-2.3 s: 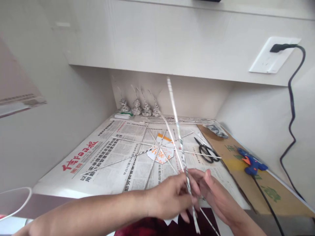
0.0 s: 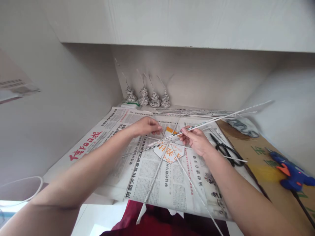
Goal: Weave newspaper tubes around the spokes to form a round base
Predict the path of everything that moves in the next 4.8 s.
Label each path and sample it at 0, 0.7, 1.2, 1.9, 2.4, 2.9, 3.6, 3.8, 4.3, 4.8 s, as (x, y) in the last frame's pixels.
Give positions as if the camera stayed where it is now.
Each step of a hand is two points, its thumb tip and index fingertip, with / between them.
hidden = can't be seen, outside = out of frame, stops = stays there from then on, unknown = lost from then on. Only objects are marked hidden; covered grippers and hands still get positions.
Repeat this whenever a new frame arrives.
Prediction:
pair of long newspaper weaving tubes: (212, 121) (217, 120) (217, 120) (215, 120) (218, 119) (213, 116) (219, 120) (214, 118) (203, 108) (201, 82)
left hand: (163, 127)/(162, 132) (161, 132)/(157, 137) (164, 138)/(159, 139) (162, 127)/(160, 133) (165, 141)/(166, 136) (165, 138)/(167, 134) (166, 138)/(171, 134) (165, 137)/(170, 134) (162, 129)/(162, 128) (151, 118)/(150, 116)
right hand: (183, 130)/(183, 131) (190, 124)/(190, 126) (186, 126)/(186, 128) (183, 128)/(184, 129) (184, 127)/(184, 129) (187, 127)/(188, 126) (183, 126)/(184, 134) (182, 120)/(181, 129) (163, 132)/(162, 129) (158, 130)/(160, 130)

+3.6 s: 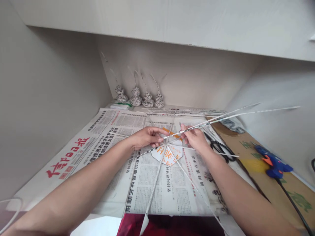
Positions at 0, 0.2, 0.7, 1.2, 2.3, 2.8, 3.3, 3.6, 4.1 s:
star-shaped frame of newspaper spokes: (166, 144) (166, 144) (165, 144) (165, 147) (163, 152) (156, 145) (158, 145) (159, 144) (162, 143)
pair of long newspaper weaving tubes: (217, 119) (212, 117) (201, 107) (198, 81) (192, 62) (205, 106) (212, 129) (211, 129) (202, 125)
left hand: (165, 140)/(169, 135) (164, 139)/(168, 135) (160, 131)/(160, 129) (147, 119)/(145, 117) (136, 112)/(135, 111) (155, 141)/(155, 135) (160, 142)/(157, 140) (161, 137)/(158, 138) (163, 139)/(160, 137)
right hand: (181, 126)/(182, 134) (181, 120)/(179, 130) (161, 134)/(158, 130) (155, 131)/(156, 131) (154, 138)/(158, 139) (155, 132)/(157, 128) (162, 140)/(164, 140) (165, 137)/(168, 139) (167, 135)/(168, 140)

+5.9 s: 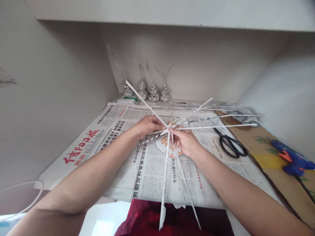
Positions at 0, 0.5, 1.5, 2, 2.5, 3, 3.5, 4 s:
left hand: (168, 129)/(166, 127) (169, 130)/(167, 129) (173, 131)/(167, 131) (172, 131)/(168, 130) (172, 127)/(167, 126) (168, 135)/(168, 134) (166, 132)/(167, 132) (167, 129)/(163, 135)

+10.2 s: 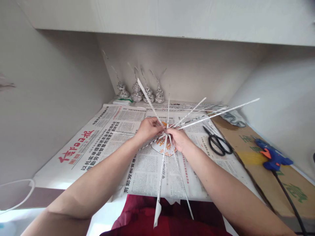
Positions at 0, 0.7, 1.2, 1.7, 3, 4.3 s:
pair of long newspaper weaving tubes: (199, 118) (199, 114) (198, 113) (198, 109) (202, 102) (206, 95)
left hand: (168, 127)/(163, 127) (168, 128)/(164, 127) (168, 131)/(165, 129) (167, 131)/(162, 130) (171, 131)/(166, 127) (172, 130)/(169, 126)
right hand: (164, 132)/(164, 129) (165, 132)/(165, 130) (167, 133)/(165, 128) (168, 129)/(171, 128) (172, 128)/(174, 126) (173, 126)/(172, 127)

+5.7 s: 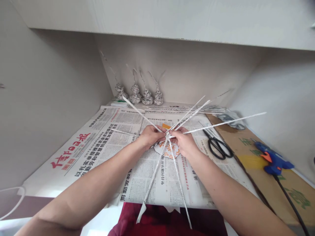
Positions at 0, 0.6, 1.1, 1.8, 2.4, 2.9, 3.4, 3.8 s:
pair of long newspaper weaving tubes: (202, 107) (204, 100) (230, 114) (233, 122) (232, 121) (230, 122) (230, 123) (234, 124)
right hand: (169, 131)/(173, 129) (171, 129)/(173, 130) (172, 131)/(171, 129) (168, 133)/(171, 131) (169, 134)/(170, 132) (167, 134)/(167, 132) (165, 134)/(166, 134) (170, 132)/(170, 132)

